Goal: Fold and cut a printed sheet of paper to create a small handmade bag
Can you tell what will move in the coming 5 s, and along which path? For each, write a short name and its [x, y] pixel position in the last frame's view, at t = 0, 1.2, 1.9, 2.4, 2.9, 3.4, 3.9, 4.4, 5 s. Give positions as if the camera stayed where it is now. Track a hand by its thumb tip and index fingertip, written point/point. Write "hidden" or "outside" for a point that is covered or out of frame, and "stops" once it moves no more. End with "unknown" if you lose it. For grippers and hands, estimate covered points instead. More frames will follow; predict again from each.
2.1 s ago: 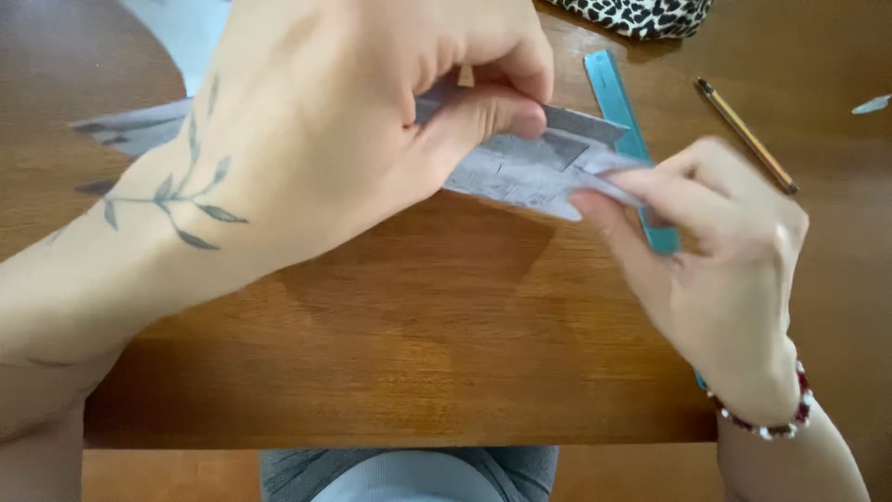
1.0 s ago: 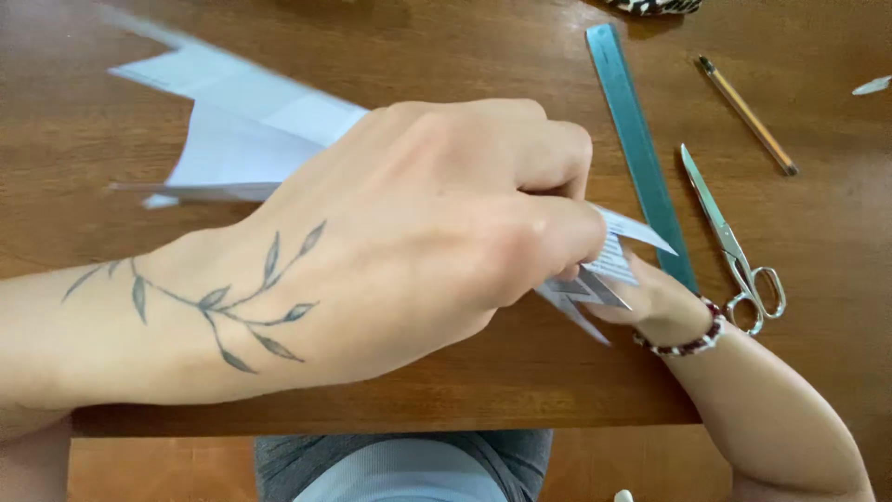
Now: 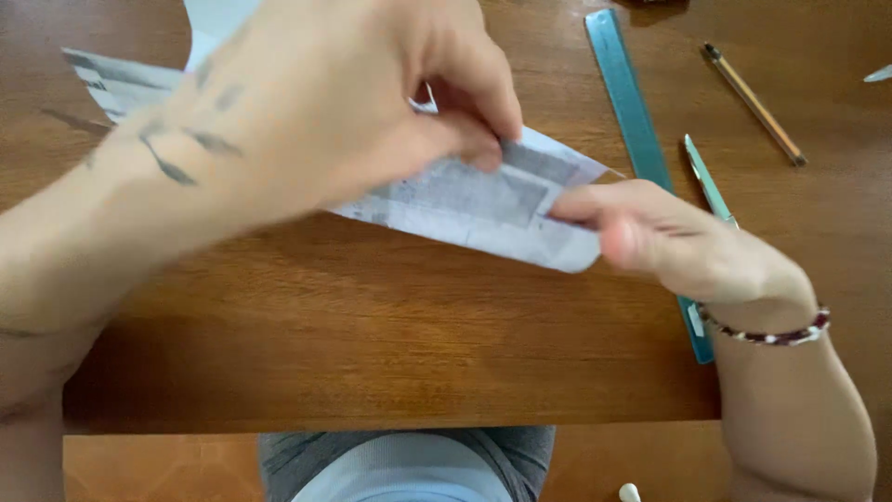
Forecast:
printed paper sheet with white back: [418, 195] [415, 150] [408, 145] [403, 143] [383, 182] [385, 187] [407, 213] [440, 220] [401, 123]
left hand: [485, 140]/[509, 150] [460, 33]/[459, 36] unknown
right hand: [587, 241]/[539, 224] [579, 132]/[590, 117] [580, 123]/[626, 110] [573, 141]/[601, 126] [560, 155]/[591, 144] [545, 170]/[582, 156] [545, 171]/[585, 167] [546, 200]/[587, 245] [587, 139]/[640, 122]

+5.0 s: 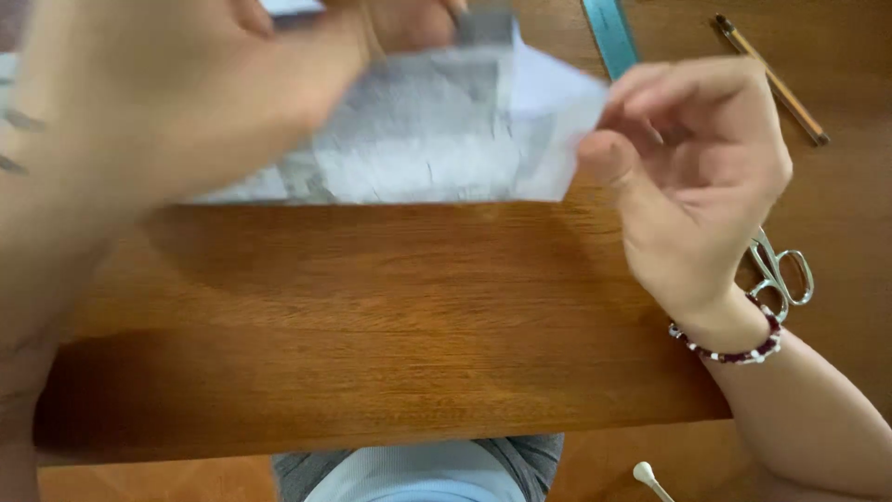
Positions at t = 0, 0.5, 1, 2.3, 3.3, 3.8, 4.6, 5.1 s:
printed paper sheet with white back: [369, 132] [367, 122] [372, 149] [466, 175] [439, 254] [402, 203] [440, 137] [452, 166]
metal scissors: [767, 254] [767, 254] [767, 254] [767, 254] [767, 254] [757, 250] [570, 431] [576, 415]
left hand: [472, 124]/[486, 144] [386, 54]/[387, 62] [353, 87]/[349, 89] [521, 152]/[466, 133] outside/[514, 398] [469, 354]/[481, 308] [519, 300]/[506, 253] [545, 284]/[569, 312]
right hand: [579, 140]/[638, 117] [541, 150]/[588, 67] [560, 135]/[580, 126] [545, 161]/[546, 136] [668, 359]/[702, 338] [783, 313]/[800, 289] [546, 470]/outside [543, 464]/[558, 489]

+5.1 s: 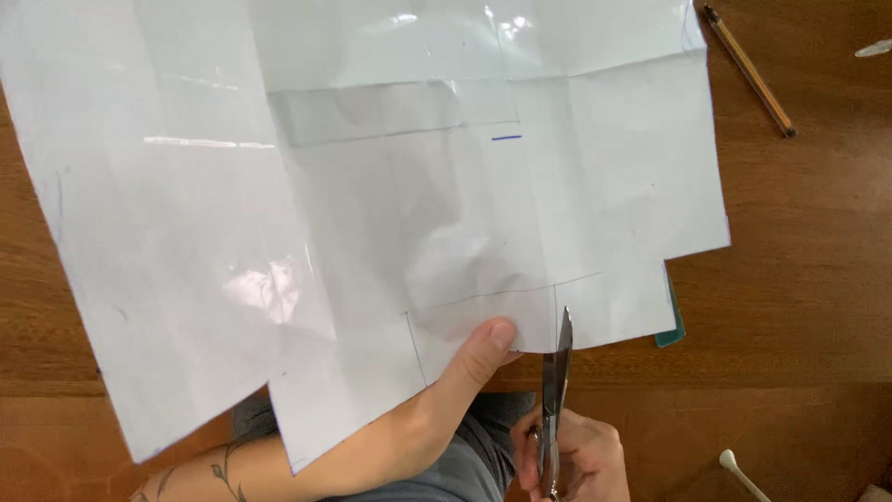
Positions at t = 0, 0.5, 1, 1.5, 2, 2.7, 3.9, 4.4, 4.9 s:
printed paper sheet with white back: [390, 153] [401, 154] [405, 157] [411, 156] [418, 152] [406, 156] hidden hidden hidden
left hand: [504, 316]/[540, 329] [494, 303]/[536, 284] [500, 304]/[548, 301] [507, 308]/[545, 285] [515, 306]/[555, 286] [501, 308]/[523, 314] unknown
right hand: [510, 476]/[529, 486] [530, 476]/[531, 480] [543, 482]/[531, 477] [543, 474]/[537, 480] [534, 471]/[540, 472] [537, 465]/[542, 469] [532, 468]/[552, 470] [534, 449]/[544, 470] [532, 471]/[549, 470]

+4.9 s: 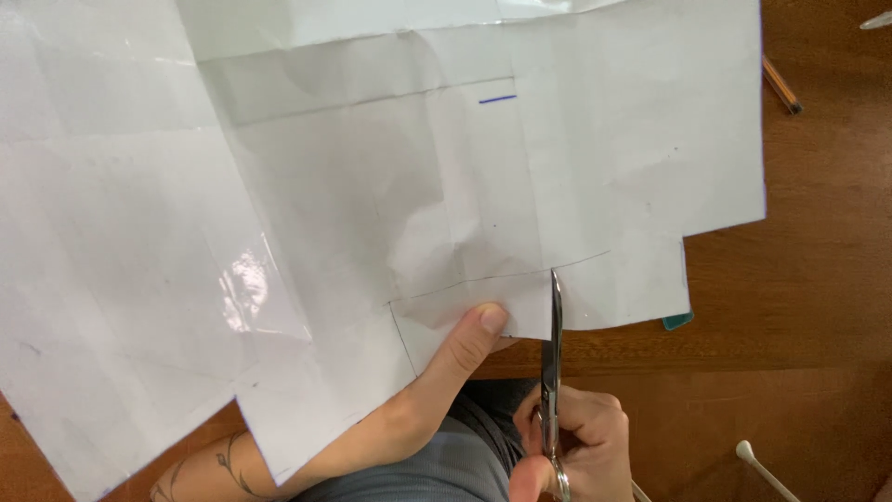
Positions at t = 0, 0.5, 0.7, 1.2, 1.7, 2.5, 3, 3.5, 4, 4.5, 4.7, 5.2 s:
printed paper sheet with white back: hidden [502, 160] [601, 178] [696, 177] [524, 116] [479, 121] [479, 120] [473, 118] [477, 119] [482, 123] [487, 126] [478, 127]
metal scissors: [552, 388] [843, 412] outside outside [592, 490] [520, 445] [523, 441] [519, 433] stops
right hand: [531, 479]/[550, 459] [788, 464]/[705, 454] [807, 354]/[817, 380] [884, 357]/[879, 360] outside outside outside outside outside outside outside outside

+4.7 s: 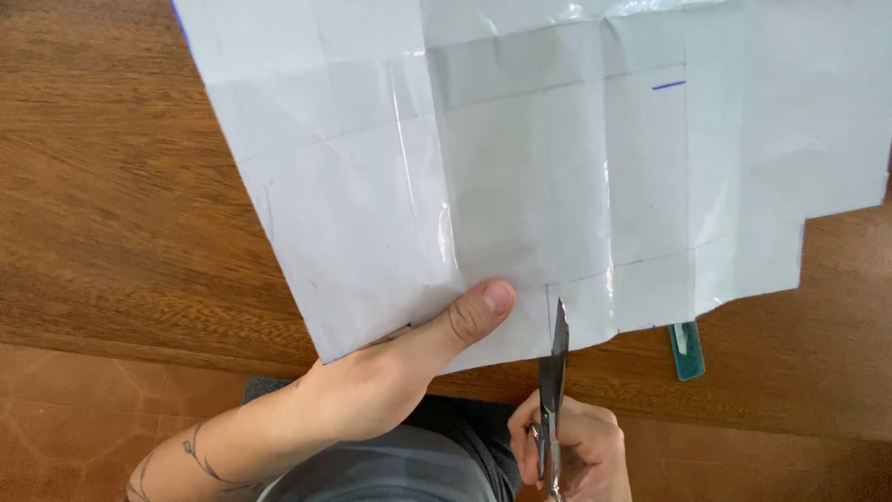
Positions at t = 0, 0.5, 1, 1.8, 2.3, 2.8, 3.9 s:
printed paper sheet with white back: [538, 119] [531, 123] [525, 125] [524, 132] [517, 144] [511, 216] [482, 241]
metal scissors: [551, 407] [546, 411] [543, 408] [540, 403] [646, 487] [740, 435] [829, 227]
left hand: [503, 286]/[530, 250] [499, 288]/[535, 249] [496, 287]/[539, 252] [497, 288]/[538, 276] [473, 285]/[499, 237] [372, 285]/[251, 117] [459, 409]/[483, 328]
right hand: [517, 500]/[530, 488] [538, 498]/[526, 486] [535, 495]/[526, 490] [523, 489]/[542, 486] [597, 501]/outside [643, 464]/[676, 476] [826, 303]/[842, 285]

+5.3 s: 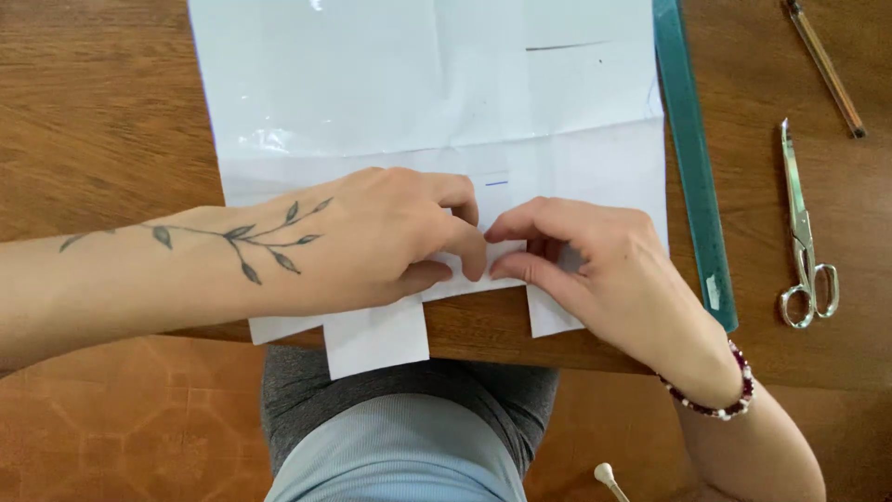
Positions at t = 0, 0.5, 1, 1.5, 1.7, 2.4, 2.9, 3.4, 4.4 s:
printed paper sheet with white back: [439, 146] [425, 137] [389, 113] [391, 115] [397, 112] [394, 119] [392, 122] [393, 124] [403, 123]
left hand: [440, 273]/[470, 279] [439, 260]/[430, 255] [458, 184]/[438, 198] [479, 185]/[442, 181] [462, 185]/[468, 177] [450, 178]/[485, 185] [449, 173]/[492, 190] [438, 174]/[502, 181] [454, 162]/[495, 169]
right hand: [501, 259]/[489, 254] [491, 263]/[499, 248] [472, 304]/[465, 253] [480, 286]/[468, 249] [479, 285]/[470, 249] [481, 282]/[462, 246] [502, 268]/[510, 237] [499, 270]/[512, 225] [508, 266]/[480, 247]

